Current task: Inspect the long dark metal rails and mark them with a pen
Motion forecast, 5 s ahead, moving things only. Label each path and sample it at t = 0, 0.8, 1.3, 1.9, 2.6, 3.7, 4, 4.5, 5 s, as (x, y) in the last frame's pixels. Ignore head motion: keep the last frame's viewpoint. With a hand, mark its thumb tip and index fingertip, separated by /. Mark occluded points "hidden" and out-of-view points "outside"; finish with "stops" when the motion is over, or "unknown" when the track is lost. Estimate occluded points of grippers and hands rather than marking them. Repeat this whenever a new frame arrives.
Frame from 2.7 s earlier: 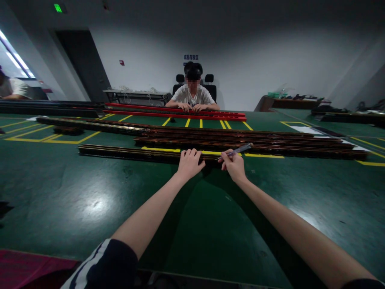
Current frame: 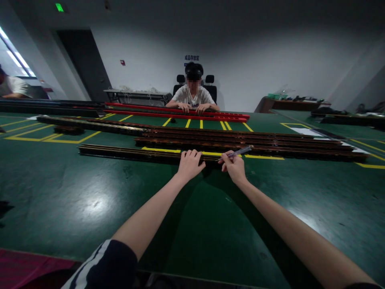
bundle of long dark metal rails: (156, 157) (157, 157) (157, 157) (156, 157) (151, 156) (150, 156) (150, 156) (150, 156) (146, 156)
left hand: (204, 161)/(202, 156) (205, 161)/(202, 156) (204, 161)/(202, 156) (204, 161)/(203, 156) (200, 160)/(204, 154) (198, 160)/(204, 154) (198, 159)/(203, 154) (198, 160)/(204, 155) (195, 160)/(204, 154)

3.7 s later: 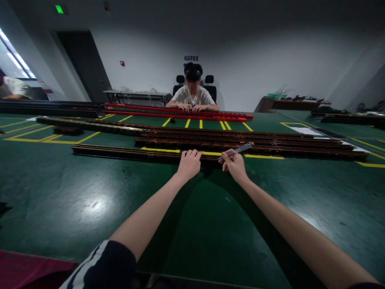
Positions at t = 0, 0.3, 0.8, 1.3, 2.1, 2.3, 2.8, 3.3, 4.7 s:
marking pen: (236, 152) (239, 152) (239, 151) (237, 152) (243, 150) (241, 150) (239, 149) (240, 149) (247, 150)
right hand: (221, 152)/(223, 157) (224, 150)/(225, 157) (224, 150)/(225, 157) (223, 150)/(224, 157) (230, 148)/(229, 156) (227, 149)/(228, 156) (224, 151)/(227, 156) (225, 151)/(227, 156) (229, 150)/(230, 154)

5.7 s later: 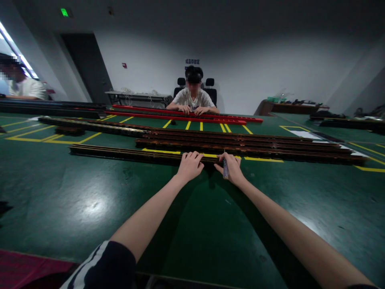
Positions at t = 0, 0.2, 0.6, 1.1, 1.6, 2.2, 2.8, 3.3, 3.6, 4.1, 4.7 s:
bundle of long dark metal rails: (147, 157) (145, 157) (156, 158) (163, 159) (164, 159) (172, 160) (181, 161) (192, 162) (193, 162) (201, 162) (202, 162)
right hand: (216, 165)/(220, 162) (216, 165)/(220, 162) (224, 163)/(224, 161) (220, 165)/(220, 163) (214, 162)/(220, 163) (222, 164)/(221, 162) (221, 165)/(220, 163) (226, 164)/(223, 163) (223, 166)/(221, 163) (225, 166)/(221, 163) (221, 166)/(218, 164)

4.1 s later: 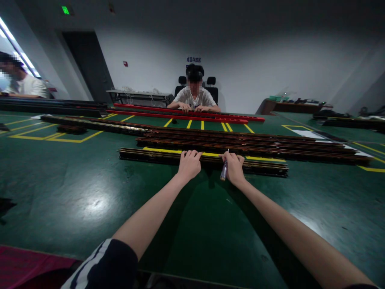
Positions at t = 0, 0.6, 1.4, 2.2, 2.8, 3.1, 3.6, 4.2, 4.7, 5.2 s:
bundle of long dark metal rails: (202, 161) (204, 161) (213, 163) (224, 164) (234, 164) (235, 165) (236, 165) (245, 166) (252, 167) (256, 168)

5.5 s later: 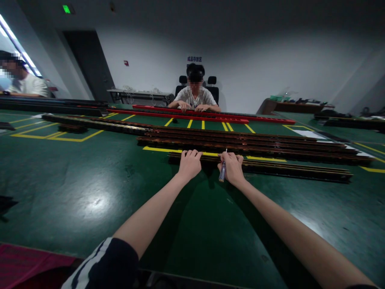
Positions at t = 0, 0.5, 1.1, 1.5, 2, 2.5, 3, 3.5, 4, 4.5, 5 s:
marking pen: (223, 169) (224, 168) (223, 169) (225, 168) (223, 168) (225, 168) (230, 164) (241, 149) (229, 143) (221, 146) (218, 148)
bundle of long dark metal rails: (256, 168) (266, 169) (271, 169) (274, 170) (274, 169) (283, 170) (283, 170) (272, 170) stops
left hand: (198, 159)/(203, 154) (197, 159)/(202, 154) (197, 158)/(202, 154) (196, 158)/(202, 154) (196, 158)/(202, 154) (197, 158)/(202, 154) (194, 157)/(200, 155) (186, 151)/(191, 159) (190, 151)/(193, 164) stops
right hand: (222, 165)/(220, 162) (226, 166)/(221, 162) (223, 166)/(220, 163) (221, 165)/(222, 163) (219, 164)/(220, 163) (224, 165)/(222, 162) (227, 161)/(225, 157) (227, 140)/(221, 144) (212, 141)/(211, 148) (204, 147)/(208, 152) (202, 151)/(205, 154)

